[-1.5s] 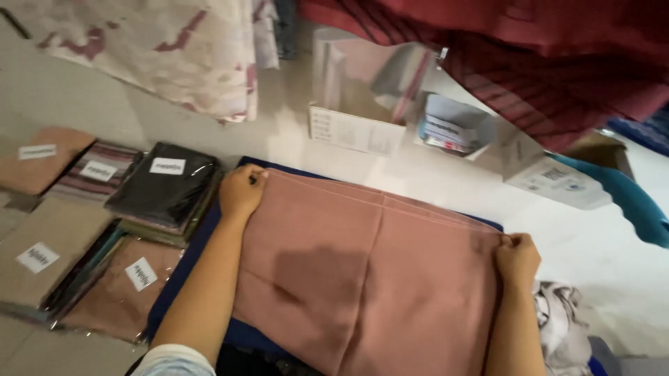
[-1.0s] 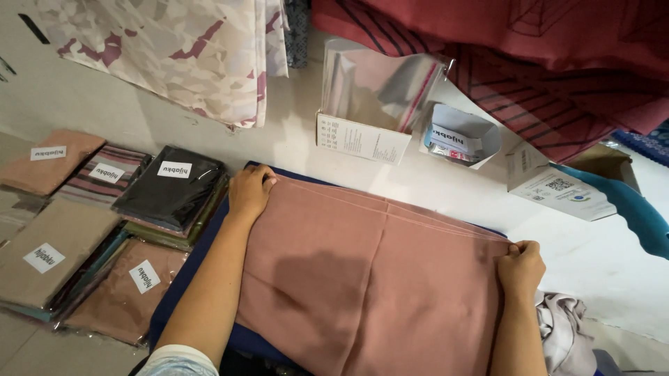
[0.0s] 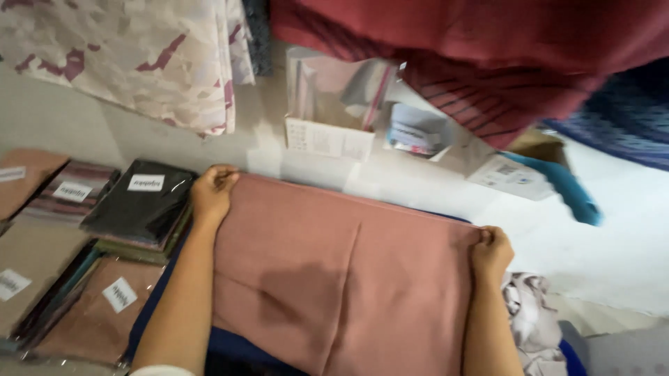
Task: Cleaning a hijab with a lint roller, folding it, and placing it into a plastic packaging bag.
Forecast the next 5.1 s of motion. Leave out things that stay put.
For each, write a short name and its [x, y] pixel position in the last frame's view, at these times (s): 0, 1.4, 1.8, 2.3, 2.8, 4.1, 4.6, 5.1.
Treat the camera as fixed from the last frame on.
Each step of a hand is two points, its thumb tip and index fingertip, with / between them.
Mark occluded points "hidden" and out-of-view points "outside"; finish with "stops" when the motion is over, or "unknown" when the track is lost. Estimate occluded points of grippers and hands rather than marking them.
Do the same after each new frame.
dusty pink hijab: [345, 280] hidden outside [366, 297] [350, 274] [354, 335] stops
blue lint roller: [554, 180] [554, 180] [554, 180] [554, 180] [554, 180] [323, 306] [240, 202] [329, 333]

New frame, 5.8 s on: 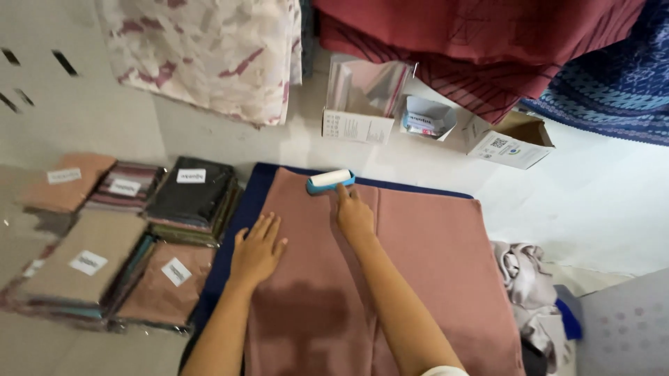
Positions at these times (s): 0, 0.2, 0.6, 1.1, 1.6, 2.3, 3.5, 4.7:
blue lint roller: [332, 184] [346, 208] [421, 314] [385, 191] [440, 314] [442, 207] [471, 198] [538, 151]
left hand: [283, 240]/[277, 218] [283, 240]/[277, 217] [284, 242]/[278, 219] [284, 240]/[277, 220] [281, 242]/[275, 218] [279, 241]/[273, 219] [279, 243]/[272, 220] [271, 191]/[264, 182]
right hand: [343, 204]/[339, 187] [360, 228]/[354, 211] [437, 347]/[434, 321] [392, 208]/[390, 197] [456, 344]/[453, 319] [457, 223]/[451, 216] [489, 204]/[485, 197] [487, 212]/[494, 208]

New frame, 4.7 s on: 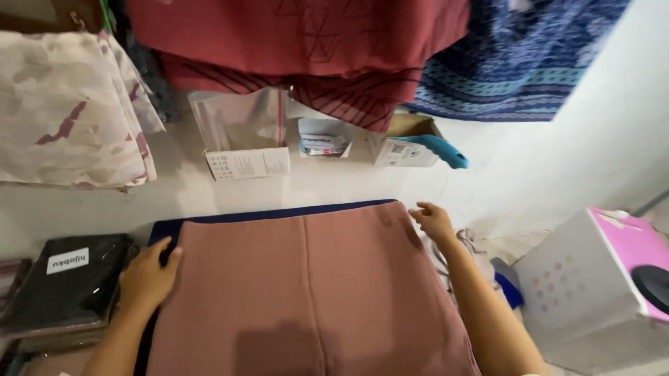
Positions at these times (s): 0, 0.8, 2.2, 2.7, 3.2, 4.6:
dusty pink hijab: [311, 298] [316, 310] outside outside outside [302, 311]
left hand: [179, 249]/[170, 240] [170, 231]/[163, 229] [156, 348]/[154, 325] [171, 326]/[169, 320] [127, 352]/[129, 339] [136, 225]/[119, 226]
right hand: [412, 210]/[418, 204] [412, 207]/[413, 202] [449, 292]/[448, 275] [427, 274]/[428, 270] [511, 252]/[512, 254] [437, 199]/[434, 199]

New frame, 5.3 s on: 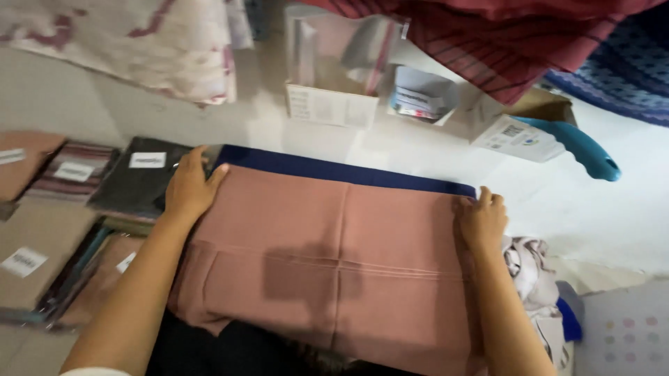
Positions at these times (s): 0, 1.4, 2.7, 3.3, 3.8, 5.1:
dusty pink hijab: [338, 266] [333, 265] [337, 273] [346, 223] [339, 227] [362, 220]
left hand: [227, 166]/[209, 153] [192, 306]/[173, 302] [168, 341]/[179, 337] [198, 174]/[196, 160] [235, 176]/[230, 174] [135, 160]/[120, 149]
right hand: [459, 202]/[476, 187] [462, 342]/[482, 358] [494, 353]/[496, 345] [507, 217]/[505, 219] [461, 203]/[459, 201] [602, 234]/[611, 234]

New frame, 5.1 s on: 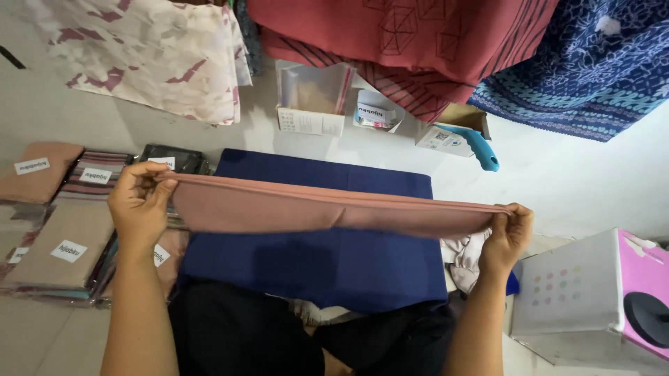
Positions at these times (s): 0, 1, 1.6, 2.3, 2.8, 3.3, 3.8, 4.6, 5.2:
dusty pink hijab: [334, 209] [326, 223] stops
blue lint roller: [473, 142] [473, 142] [473, 142] [477, 125] [291, 232] [371, 227] [428, 233] [428, 227] [465, 176]
left hand: [174, 175]/[164, 168] [292, 197]/[293, 180] [260, 210]/[247, 192] [259, 211]/[245, 191] [254, 208]/[246, 193] stops
right hand: [500, 211]/[503, 211] [373, 213]/[377, 196] [412, 218]/[419, 203] [491, 152]/[496, 134] [319, 244]/[310, 233] [406, 233]/[391, 222] [436, 263]/[442, 244] [428, 249]/[437, 237] [501, 201]/[495, 183]

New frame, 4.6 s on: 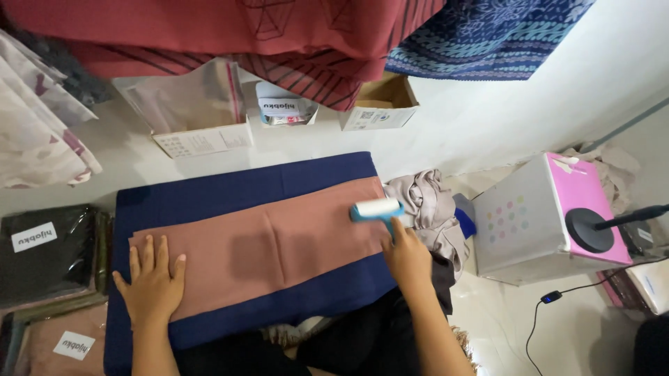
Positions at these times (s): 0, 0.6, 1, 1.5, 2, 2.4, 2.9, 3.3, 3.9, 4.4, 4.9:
dusty pink hijab: [270, 249] [270, 249] [270, 249] [268, 248] [251, 267] [348, 237] [332, 219] [347, 216] [370, 220] [347, 227] [347, 227]
blue lint roller: [379, 212] [402, 158] [391, 95] [395, 116] stops
left hand: [180, 256]/[162, 238] [178, 258]/[160, 239] [131, 266]/[110, 261] [155, 275]/[142, 279] [141, 282]/[131, 250] [273, 223]/[265, 177] [382, 208]/[372, 176] [391, 205]/[384, 178] [329, 229]/[320, 210] [330, 246]/[315, 217] [329, 248]/[312, 219]
right hand: [385, 237]/[391, 221] [445, 177]/[435, 158] [416, 112]/[412, 93] [294, 230]/[296, 188] [286, 300]/[247, 228] [291, 264]/[287, 199] [430, 237]/[428, 227] [420, 248]/[417, 243] [418, 226]/[416, 218] [356, 197]/[369, 176] [285, 203]/[282, 202]

